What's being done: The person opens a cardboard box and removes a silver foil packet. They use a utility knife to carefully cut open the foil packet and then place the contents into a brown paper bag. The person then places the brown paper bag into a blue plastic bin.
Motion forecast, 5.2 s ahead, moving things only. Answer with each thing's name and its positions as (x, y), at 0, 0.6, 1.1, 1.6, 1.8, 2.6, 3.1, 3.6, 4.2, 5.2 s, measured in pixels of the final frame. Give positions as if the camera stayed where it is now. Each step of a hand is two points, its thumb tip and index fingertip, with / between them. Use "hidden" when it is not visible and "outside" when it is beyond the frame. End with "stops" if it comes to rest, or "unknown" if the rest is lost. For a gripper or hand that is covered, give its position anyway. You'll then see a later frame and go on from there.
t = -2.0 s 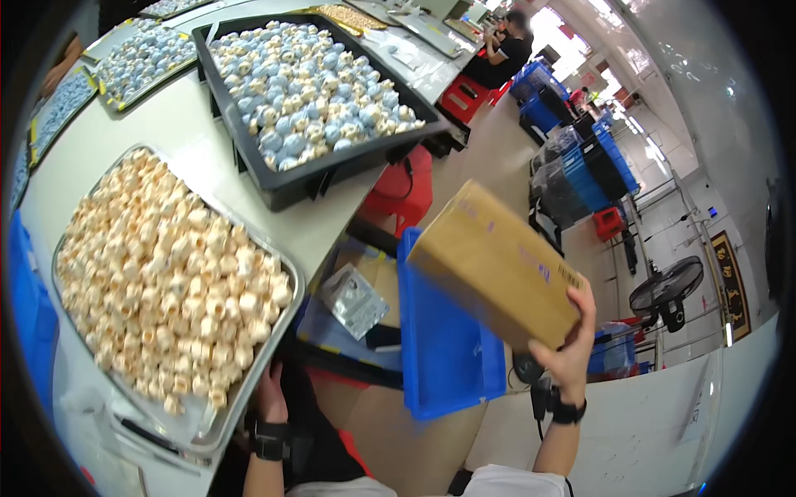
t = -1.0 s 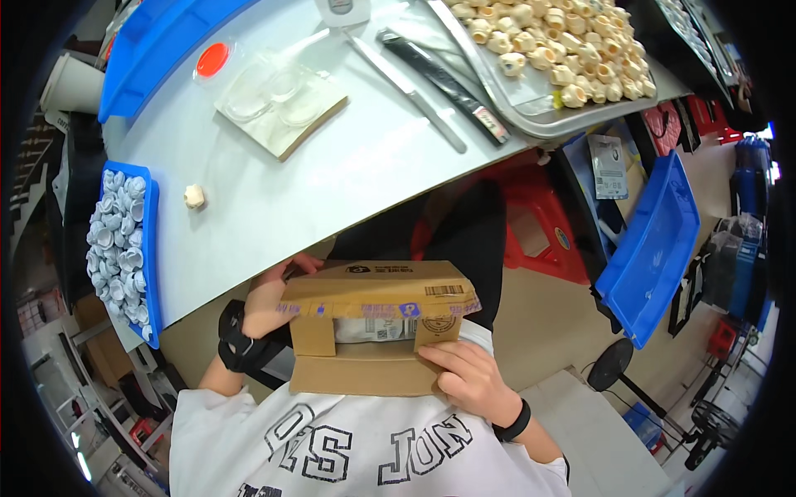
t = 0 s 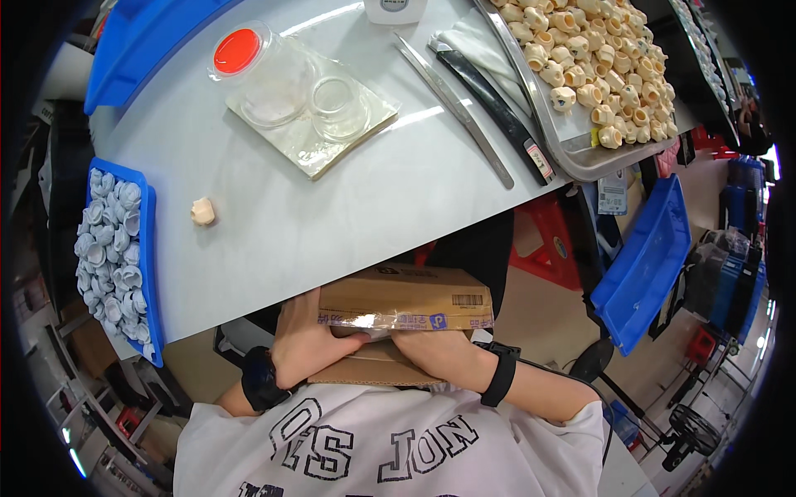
brown cardboard box: (400, 317) (392, 326) (392, 316) (360, 306) (351, 308) (375, 288) (404, 283) (404, 283) (396, 294) (465, 300)
silver foil packet: (384, 310) (385, 311) (522, 288) (441, 333) (437, 324) (420, 320) (412, 345) (406, 338) (397, 351) (455, 353)
left hand: (366, 332)/(341, 282) (340, 343)/(334, 266) (346, 336)/(314, 272) (280, 320)/(283, 282) (261, 330)/(291, 292) (374, 311)/(392, 275) (396, 350)/(408, 294) (398, 309)/(401, 299) (345, 326)/(333, 255) (387, 284)/(395, 252)
right hand: (405, 329)/(393, 305) (441, 306)/(430, 292) (514, 290)/(507, 282) (454, 321)/(445, 324) (464, 309)/(458, 313) (466, 309)/(463, 310) (421, 321)/(420, 297) (442, 308)/(438, 312) (454, 315)/(448, 327) (520, 349)/(506, 353)

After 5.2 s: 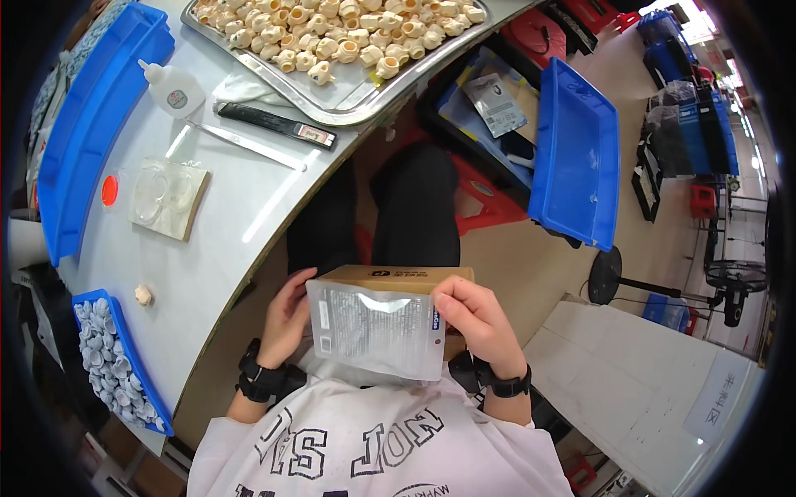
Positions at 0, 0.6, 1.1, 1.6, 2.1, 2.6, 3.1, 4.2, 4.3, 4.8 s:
brown cardboard box: (396, 281) (390, 274) (360, 317) stops
silver foil packet: (376, 329) (382, 331) (371, 330) (386, 372) (383, 379) (369, 350) (355, 343) (283, 293) (286, 296) (306, 297)
black utility knife: (276, 124) (276, 124) (276, 124) (276, 124) (276, 124) (276, 124) (276, 124) (318, 189) (312, 226) (310, 232)
left hand: (316, 300)/(314, 271) (262, 306)/(319, 284) (326, 344)/(293, 286) (384, 354)/(383, 338) (381, 341)/(381, 339) (342, 330)/(344, 323) (300, 315)/(317, 281) (257, 339)/(230, 303) (266, 338)/(238, 302) (252, 330)/(220, 298)
right hand: (439, 299)/(431, 309) (439, 285)/(435, 300) (421, 283)/(420, 296) (409, 336)/(405, 347) (404, 332)/(405, 344) unknown

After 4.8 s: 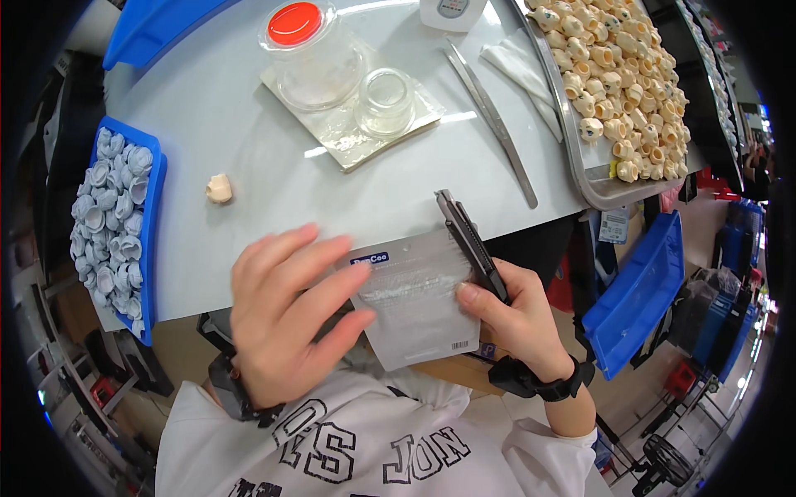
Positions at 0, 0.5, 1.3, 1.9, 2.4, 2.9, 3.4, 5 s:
silver foil packet: (415, 298) (414, 280) (411, 276) (413, 276) (412, 278) (406, 278) (407, 278) (409, 265)
black utility knife: (473, 248) (525, 237) (556, 225) (490, 213) (482, 226) (491, 225) (489, 233) (472, 342)
left hand: (352, 310)/(352, 266) (357, 285)/(372, 255) (353, 283)/(374, 256) (339, 281)/(366, 254) (344, 280)/(359, 250) (336, 284)/(352, 250) (340, 287)/(348, 256) (333, 272)/(345, 251)
right hand: (458, 289)/(464, 298) (531, 280)/(506, 266) (546, 266)/(530, 265) (476, 262)/(478, 232) (467, 250)/(471, 228) (470, 250)/(476, 225) (470, 250)/(475, 228) (492, 343)/(487, 297)

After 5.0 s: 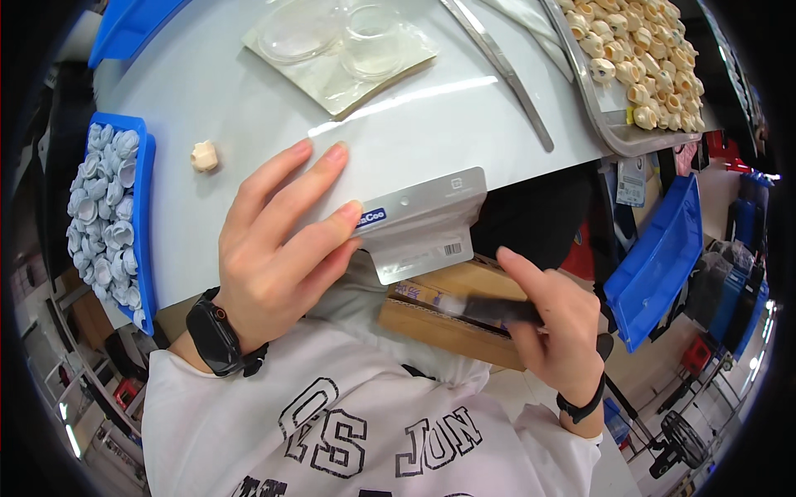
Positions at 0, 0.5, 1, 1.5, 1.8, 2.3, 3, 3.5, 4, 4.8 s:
black utility knife: (491, 309) (454, 289) (452, 290) (448, 290) (448, 289) (449, 288) (449, 288) (514, 264) (483, 292) (479, 288)
left hand: (335, 238)/(344, 211) (328, 238)/(360, 204) (321, 241)/(401, 197) (344, 232)/(405, 196) unknown
right hand: (514, 311)/(506, 257) (503, 277)/(474, 200) (506, 279)/(474, 204) (498, 269)/(472, 202) (499, 271)/(472, 203) (500, 267)/(472, 203) (504, 273)/(474, 203) (534, 302)/(534, 250) (514, 327)/(510, 287) (511, 322)/(508, 284)

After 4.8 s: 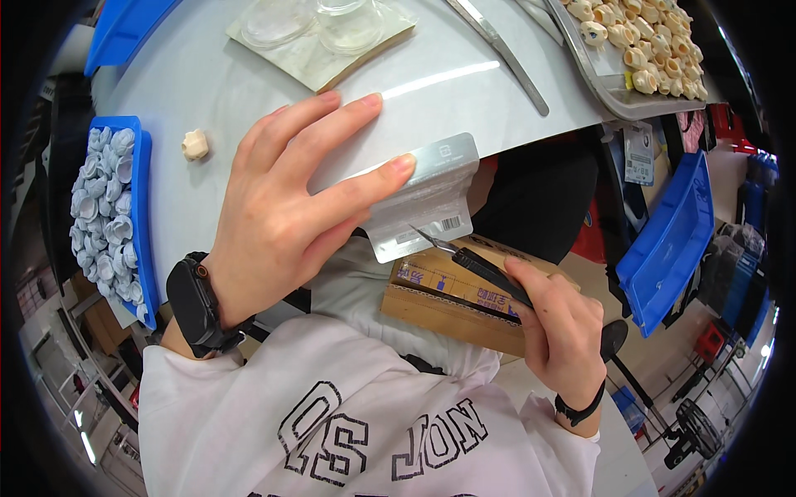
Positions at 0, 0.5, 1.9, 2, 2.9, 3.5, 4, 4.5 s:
black utility knife: (483, 267) (460, 271) (409, 263) (415, 261) (391, 255) (386, 250) (399, 252) (396, 248)
right hand: (518, 304)/(512, 261) (510, 304)/(500, 261) (472, 299)/(443, 248) (475, 300)/(446, 247) (469, 296)/(424, 237) (463, 294)/(424, 236) (465, 289)/(432, 232) (472, 292)/(437, 234)

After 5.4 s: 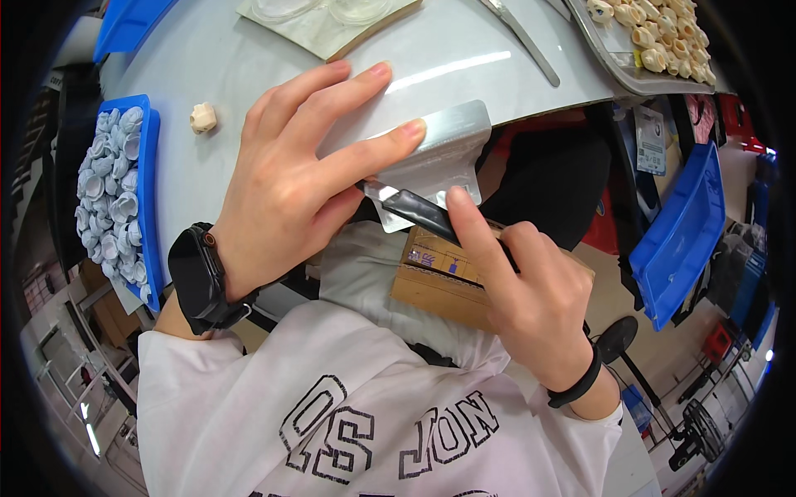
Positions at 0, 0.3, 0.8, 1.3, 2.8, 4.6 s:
black utility knife: (423, 214) (435, 215) (452, 212) (464, 207) (481, 214) (522, 183)
right hand: (502, 261)/(463, 197) (509, 264)/(476, 198) (524, 263)/(488, 193) (517, 251)/(497, 190) (530, 259)/(519, 202) (547, 248)/(540, 189)

